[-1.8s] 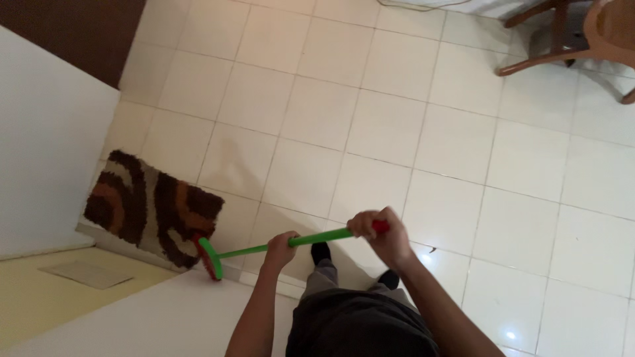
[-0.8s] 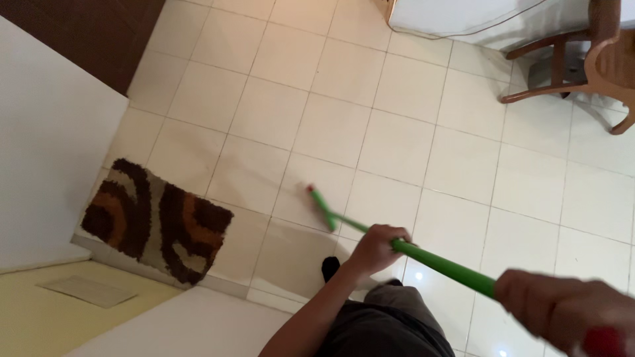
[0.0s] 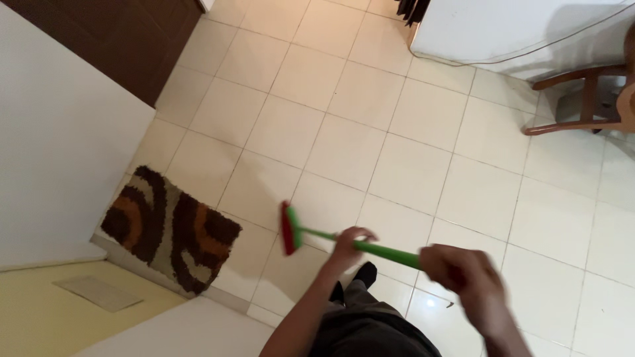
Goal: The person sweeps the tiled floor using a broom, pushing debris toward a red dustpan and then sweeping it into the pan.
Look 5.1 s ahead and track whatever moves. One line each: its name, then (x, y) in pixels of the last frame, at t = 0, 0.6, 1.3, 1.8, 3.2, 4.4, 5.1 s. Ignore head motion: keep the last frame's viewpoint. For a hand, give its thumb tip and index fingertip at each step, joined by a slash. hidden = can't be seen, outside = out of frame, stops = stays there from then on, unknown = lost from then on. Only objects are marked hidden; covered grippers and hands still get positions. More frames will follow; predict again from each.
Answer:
green broom with red bristles: (333, 237) (360, 232) (312, 247) (355, 190) (315, 178) (207, 127) (267, 121)
left hand: (372, 239)/(375, 243) (394, 243)/(398, 242) (345, 239)/(349, 237) (393, 210)/(394, 211) (353, 210)/(355, 214) (245, 157)/(247, 157) (303, 177)/(303, 179)
right hand: (451, 247)/(458, 279) outside/(563, 299) (405, 200)/(416, 228) (381, 272)/(401, 269) (324, 232)/(326, 238) (255, 154)/(244, 160) (204, 156)/(225, 168)

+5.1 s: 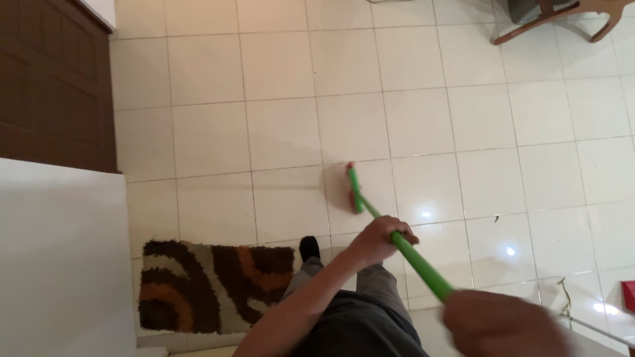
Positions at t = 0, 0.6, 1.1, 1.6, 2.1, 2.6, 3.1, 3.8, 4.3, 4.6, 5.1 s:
green broom with red bristles: (377, 215) (256, 245) (360, 201) (416, 199) (262, 222) (171, 236) (252, 202) (203, 231) (301, 190) (289, 192) (190, 195)
left hand: (415, 242)/(414, 244) (283, 240)/(287, 236) (388, 211)/(394, 210) (437, 222)/(436, 223) (307, 219)/(311, 216) (221, 226)/(225, 228) (307, 217)/(310, 213) (250, 231)/(256, 229) (340, 214)/(342, 217) (338, 221)/(342, 220) (232, 212)/(238, 210)
right hand: (469, 354)/(482, 346) (371, 210)/(369, 228) (513, 212)/(518, 240) (466, 325)/(494, 310) (428, 226)/(424, 242) (246, 255)/(252, 263) (333, 279)/(348, 274) (278, 223)/(277, 233) (293, 280)/(321, 290) (369, 277)/(383, 291) (269, 182)/(272, 201)

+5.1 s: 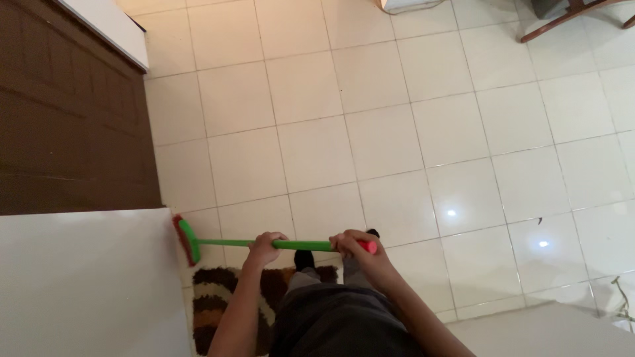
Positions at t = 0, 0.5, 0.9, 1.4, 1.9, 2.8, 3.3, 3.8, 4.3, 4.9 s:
green broom with red bristles: (249, 243) (389, 218) (422, 205) (287, 198) (342, 144) (327, 137) (292, 149) (405, 101) (335, 140) (373, 118)
left hand: (282, 246)/(288, 242) (423, 239)/(427, 242) (456, 241)/(460, 239) (313, 200)/(312, 203) (376, 156)/(378, 157) (367, 150)/(370, 148) (320, 159)/(323, 158) (440, 125)/(439, 131) (362, 151)/(368, 146) (403, 137)/(411, 135)
right hand: (340, 236)/(344, 254) (483, 277)/(483, 277) (521, 295)/(540, 302) (390, 156)/(389, 168) (463, 129)/(450, 136) (494, 103)/(476, 121) (381, 125)/(373, 134) (472, 130)/(477, 129) (466, 80)/(462, 97) (489, 87)/(478, 97)

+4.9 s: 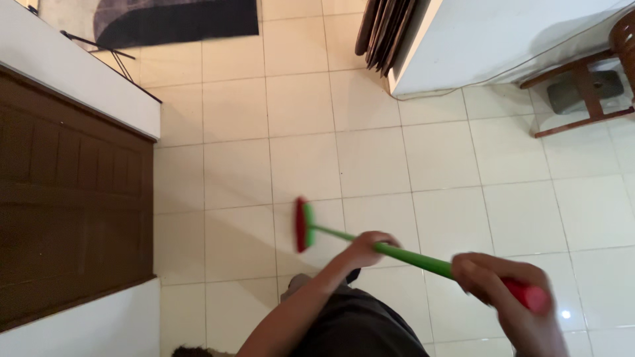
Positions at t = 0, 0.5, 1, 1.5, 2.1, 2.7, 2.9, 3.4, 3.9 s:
green broom with red bristles: (352, 239) (383, 243) (263, 236) (373, 211) (327, 210) (238, 201) (285, 187) (364, 181) (282, 196)
left hand: (388, 251)/(397, 250) (431, 270)/(431, 265) (293, 240)/(297, 238) (409, 224)/(412, 228) (376, 220)/(379, 220) (276, 214)/(275, 213) (330, 205)/(330, 205) (392, 220)/(391, 224) (326, 219)/(321, 218)
right hand: (466, 267)/(455, 269) (542, 321)/(542, 325) (351, 238)/(344, 248) (417, 272)/(429, 281) (490, 233)/(508, 238) (300, 214)/(296, 217) (370, 199)/(362, 203) (330, 244)/(345, 250) (427, 192)/(418, 201)

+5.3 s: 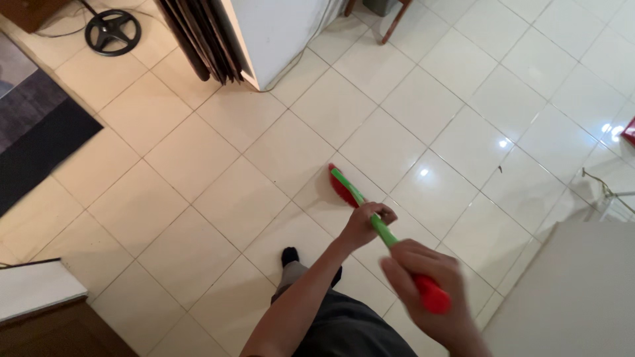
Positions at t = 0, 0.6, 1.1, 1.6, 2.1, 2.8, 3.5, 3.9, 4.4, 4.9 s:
green broom with red bristles: (361, 202) (250, 241) (168, 275) (208, 239) (123, 265) (143, 220) (135, 127) (139, 112) (149, 134) (161, 95)
left hand: (397, 220)/(393, 221) (303, 226)/(297, 226) (212, 253)/(214, 252) (278, 226)/(275, 221) (195, 234)/(188, 249) (220, 196)/(216, 211) (199, 146)/(191, 140) (203, 131)/(192, 136) (224, 135)/(211, 153) (218, 122)/(208, 123)
right hand: (387, 262)/(398, 273) (374, 182)/(374, 203) (227, 242)/(232, 254) (256, 251)/(278, 261) (202, 256)/(209, 267) (167, 218)/(172, 233) (152, 174)/(155, 171) (136, 143)/(140, 145) (174, 115)/(176, 138) (165, 143)/(169, 142)

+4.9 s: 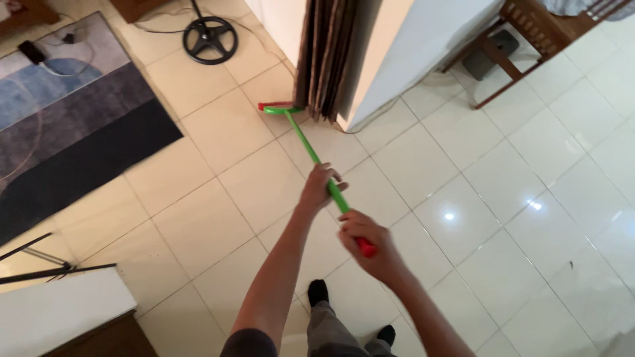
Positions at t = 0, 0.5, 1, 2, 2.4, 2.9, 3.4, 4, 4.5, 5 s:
green broom with red bristles: (316, 162) (364, 184) (419, 253) (330, 303) (435, 306) (366, 280) (338, 244) (439, 300) (351, 322) outside
left hand: (346, 187)/(334, 184) (392, 210)/(375, 211) (456, 289)/(433, 284) (369, 303)/(366, 301) (474, 334)/(464, 330) (407, 295)/(406, 291) (371, 260)/(359, 262) (466, 325)/(437, 322) (378, 320)/(377, 315) (489, 356)/outside
right hand: (341, 234)/(344, 233) (397, 249)/(403, 253) outside (440, 328)/(428, 343) outside outside (452, 311)/(434, 313) outside (497, 353)/outside outside

